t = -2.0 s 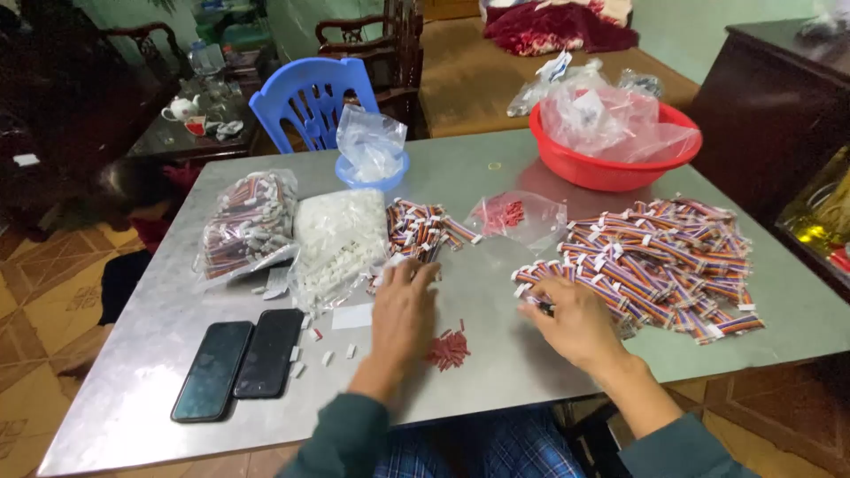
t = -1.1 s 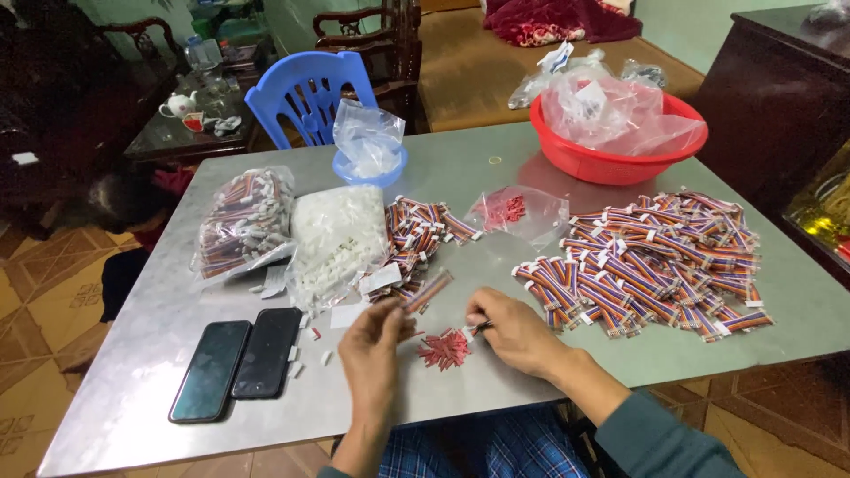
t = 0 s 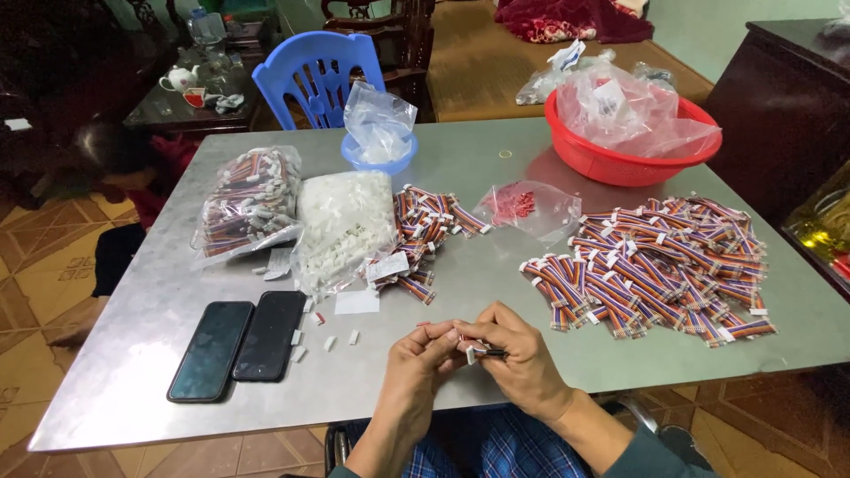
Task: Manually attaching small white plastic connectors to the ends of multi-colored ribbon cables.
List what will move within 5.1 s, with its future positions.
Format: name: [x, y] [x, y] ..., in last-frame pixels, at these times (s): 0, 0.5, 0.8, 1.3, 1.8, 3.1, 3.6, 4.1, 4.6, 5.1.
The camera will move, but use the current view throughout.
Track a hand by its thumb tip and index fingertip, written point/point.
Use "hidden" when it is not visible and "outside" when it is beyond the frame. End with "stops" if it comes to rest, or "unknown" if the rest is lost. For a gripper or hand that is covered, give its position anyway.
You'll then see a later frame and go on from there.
small black tool with white connector tip: [486, 353] [483, 337] [474, 334] [477, 338] [529, 320] [515, 317] [508, 338] [509, 337] [498, 354] [488, 354]
multi-colored ribbon cable: [464, 340] [472, 334] [471, 328] [479, 329] [511, 315] [536, 301] stops
multi-colored ribbon cable: hidden hidden hidden hidden hidden [430, 284] [451, 292] [467, 303] [469, 327] [471, 343]
left hand: [458, 333]/[464, 324] [463, 333]/[465, 324] [465, 334]/[467, 325] [467, 338]/[468, 327] [446, 323]/[457, 308] [413, 292]/[408, 287] [429, 315]/[425, 297] [438, 324]/[435, 311] [455, 331]/[458, 316] [465, 337]/[468, 325]
right hand: [466, 346]/[452, 324] [478, 334]/[502, 353] [474, 336]/[490, 351] [475, 339]/[489, 354] [507, 329]/[517, 330] [515, 325]/[500, 318] [527, 338]/[518, 337] [501, 333]/[479, 327] [479, 340]/[471, 319] [479, 350]/[461, 326]

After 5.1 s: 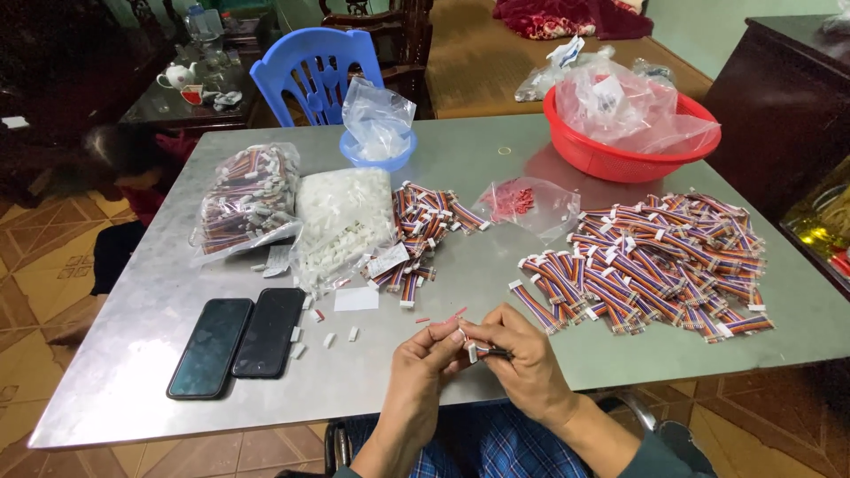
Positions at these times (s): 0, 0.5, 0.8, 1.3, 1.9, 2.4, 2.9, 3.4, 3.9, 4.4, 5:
small black tool with white connector tip: [486, 351] [485, 336] [474, 332] [538, 310] [470, 309] [510, 309] [491, 348] [489, 344] [484, 334] [481, 331] [528, 320]
multi-colored ribbon cable: [469, 340] [470, 334] [468, 330] [517, 304] hidden hidden hidden hidden hidden hidden hidden
multi-colored ribbon cable: hidden hidden hidden hidden [411, 276] [455, 293] [466, 320] [469, 334] [465, 331] [468, 327] [499, 321]
left hand: [463, 334]/[467, 322] [463, 333]/[464, 322] [466, 333]/[466, 327] [452, 317]/[443, 296] [389, 279]/[389, 268] [428, 317]/[425, 305] [450, 323]/[451, 310] [459, 329]/[466, 321] [461, 330]/[462, 319] [460, 329]/[464, 320] [463, 325]/[471, 321]
right hand: [477, 346]/[459, 323] [481, 331]/[498, 353] [474, 331]/[490, 349] [520, 317]/[524, 313] [482, 314]/[465, 309] [510, 314]/[487, 305] [476, 332]/[471, 310] [481, 341]/[454, 318] [476, 329]/[495, 348] [471, 334]/[489, 340] [503, 329]/[512, 335]

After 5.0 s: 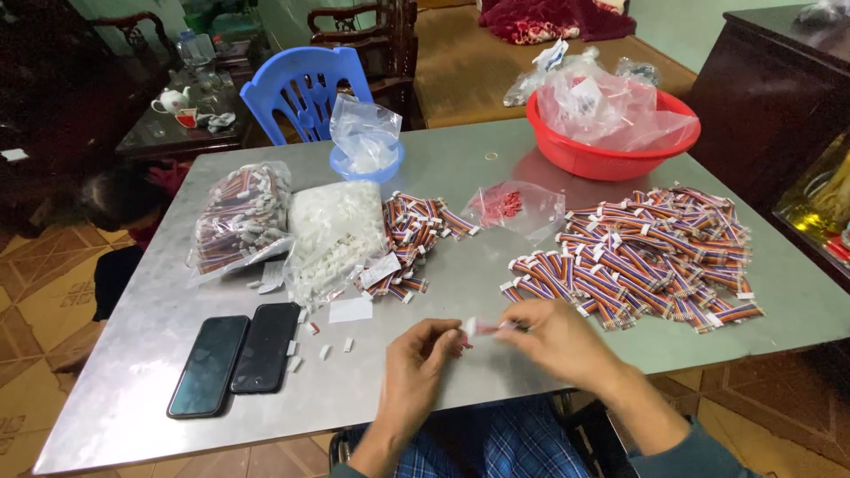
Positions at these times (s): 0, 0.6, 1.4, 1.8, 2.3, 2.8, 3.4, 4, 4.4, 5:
small black tool with white connector tip: [518, 324] [481, 329] [495, 327] [504, 322] [515, 320] [473, 356] [477, 339] [472, 340] [469, 343] [491, 345]
multi-colored ribbon cable: [489, 327] [548, 293] stops
multi-colored ribbon cable: hidden [413, 293] [415, 299] [425, 304] [394, 277] [458, 343] [458, 336] [459, 339] [455, 338] [461, 344]
left hand: [454, 333]/[463, 328] [397, 310]/[405, 298] [403, 305]/[414, 301] [415, 313]/[427, 303] [403, 276]/[397, 266] [447, 338]/[448, 323] [447, 338]/[450, 327] [453, 340]/[456, 328] [448, 338]/[454, 327] [444, 331]/[451, 350]
right hand: [494, 334]/[504, 339] [485, 338]/[468, 333] [489, 329]/[475, 325] [491, 334]/[479, 326] [488, 324]/[488, 301] [462, 343]/[446, 326] [461, 360]/[453, 331] [470, 340]/[496, 356] [458, 344]/[481, 358] [482, 350]/[474, 361]

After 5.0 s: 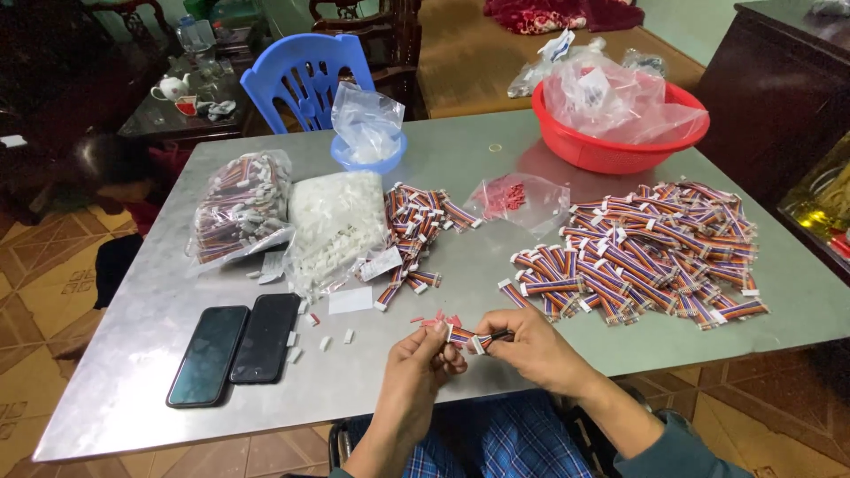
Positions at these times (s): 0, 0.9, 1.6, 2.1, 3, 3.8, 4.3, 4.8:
small black tool with white connector tip: [493, 339] [486, 330] [510, 313] [488, 344] [480, 328] [463, 333] [531, 277] [477, 338]
multi-colored ribbon cable: hidden [385, 282] [409, 279] [451, 317] [456, 328] [455, 328] [523, 284] hidden
left hand: [445, 324]/[452, 343] [364, 275]/[371, 265] [369, 285]/[376, 268] [428, 323]/[429, 308] [447, 328]/[447, 319] [451, 331]/[452, 321] [413, 310]/[419, 287] [376, 318]/[387, 288]
right hand: [483, 343]/[475, 354] [484, 322]/[484, 327] [501, 318]/[477, 303] [469, 326]/[457, 304] [464, 350]/[463, 326] [462, 330]/[478, 346] [517, 297]/[521, 264] [499, 335]/[481, 330]

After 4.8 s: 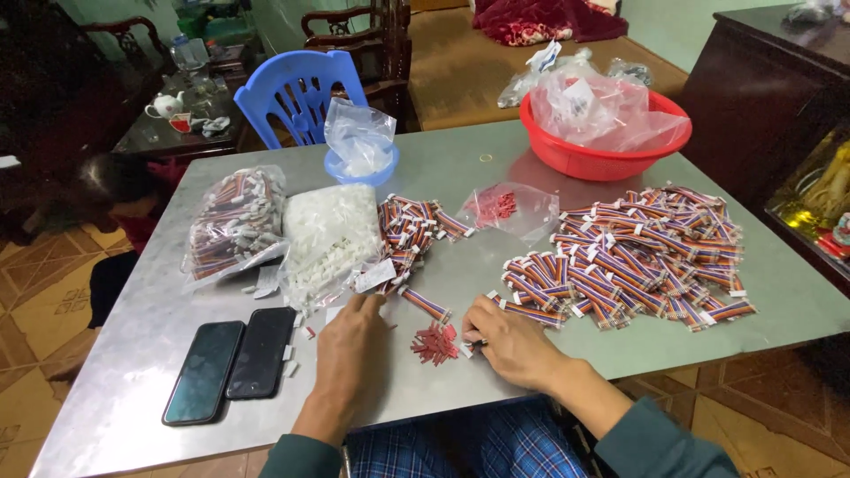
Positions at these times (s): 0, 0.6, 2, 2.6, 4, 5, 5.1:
small black tool with white connector tip: [473, 347] [487, 344] [472, 335] [456, 340] [474, 329] [467, 345] [463, 348]
multi-colored ribbon cable: [386, 289] [443, 312] [446, 336] [447, 335] hidden hidden hidden
multi-colored ribbon cable: [425, 304] [425, 304] [425, 304] [425, 304] [412, 294] [447, 339] [443, 342]
left hand: [372, 330]/[382, 299] [414, 327]/[414, 311] [440, 338]/[443, 327] [446, 341]/[449, 333] [400, 316]/[397, 308] [437, 338]/[441, 326] [434, 337]/[443, 327]
right hand: [494, 343]/[476, 339] [464, 342]/[452, 328] [459, 360]/[456, 336] [457, 342]/[473, 356] [488, 329]/[471, 318] [441, 347]/[435, 333] [448, 346]/[432, 330]

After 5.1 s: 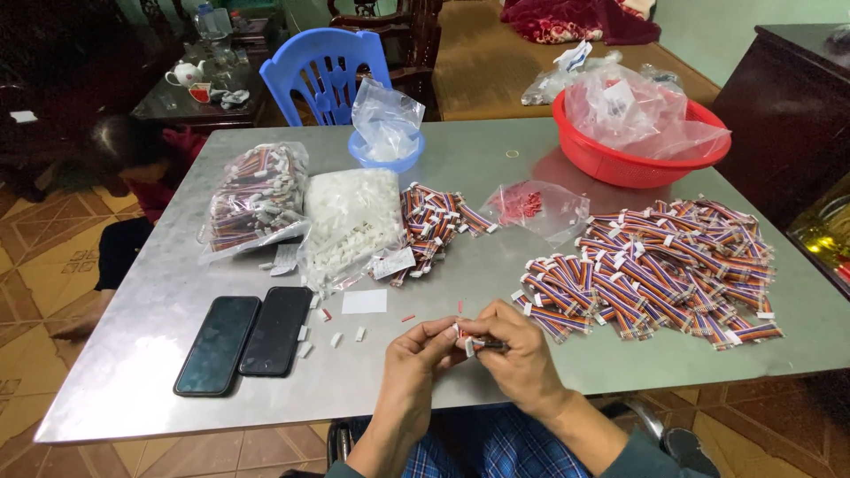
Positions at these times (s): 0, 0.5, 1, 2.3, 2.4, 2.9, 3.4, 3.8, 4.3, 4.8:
small black tool with white connector tip: [485, 344] [482, 338] [472, 332] [490, 317] [503, 318] [536, 323] [537, 328] [531, 334] [493, 354] [484, 346]
multi-colored ribbon cable: hidden hidden hidden hidden hidden [396, 259] [393, 257] [447, 284] [475, 341] [474, 334]
left hand: [455, 330]/[464, 321] [459, 331]/[461, 323] [461, 331]/[464, 322] [415, 320]/[408, 304] [419, 307]/[415, 282] [372, 252]/[385, 249] [367, 257]/[373, 246] [421, 293]/[421, 283] [463, 337]/[466, 323] [459, 335]/[465, 324]
right hand: [469, 340]/[455, 323] [476, 331]/[493, 354] [470, 331]/[484, 346] [513, 319]/[494, 309] [511, 308]/[500, 307] [541, 328]/[514, 316] [538, 333]/[513, 311] [511, 329]/[507, 305] [489, 350]/[466, 329] [460, 363]/[453, 322]

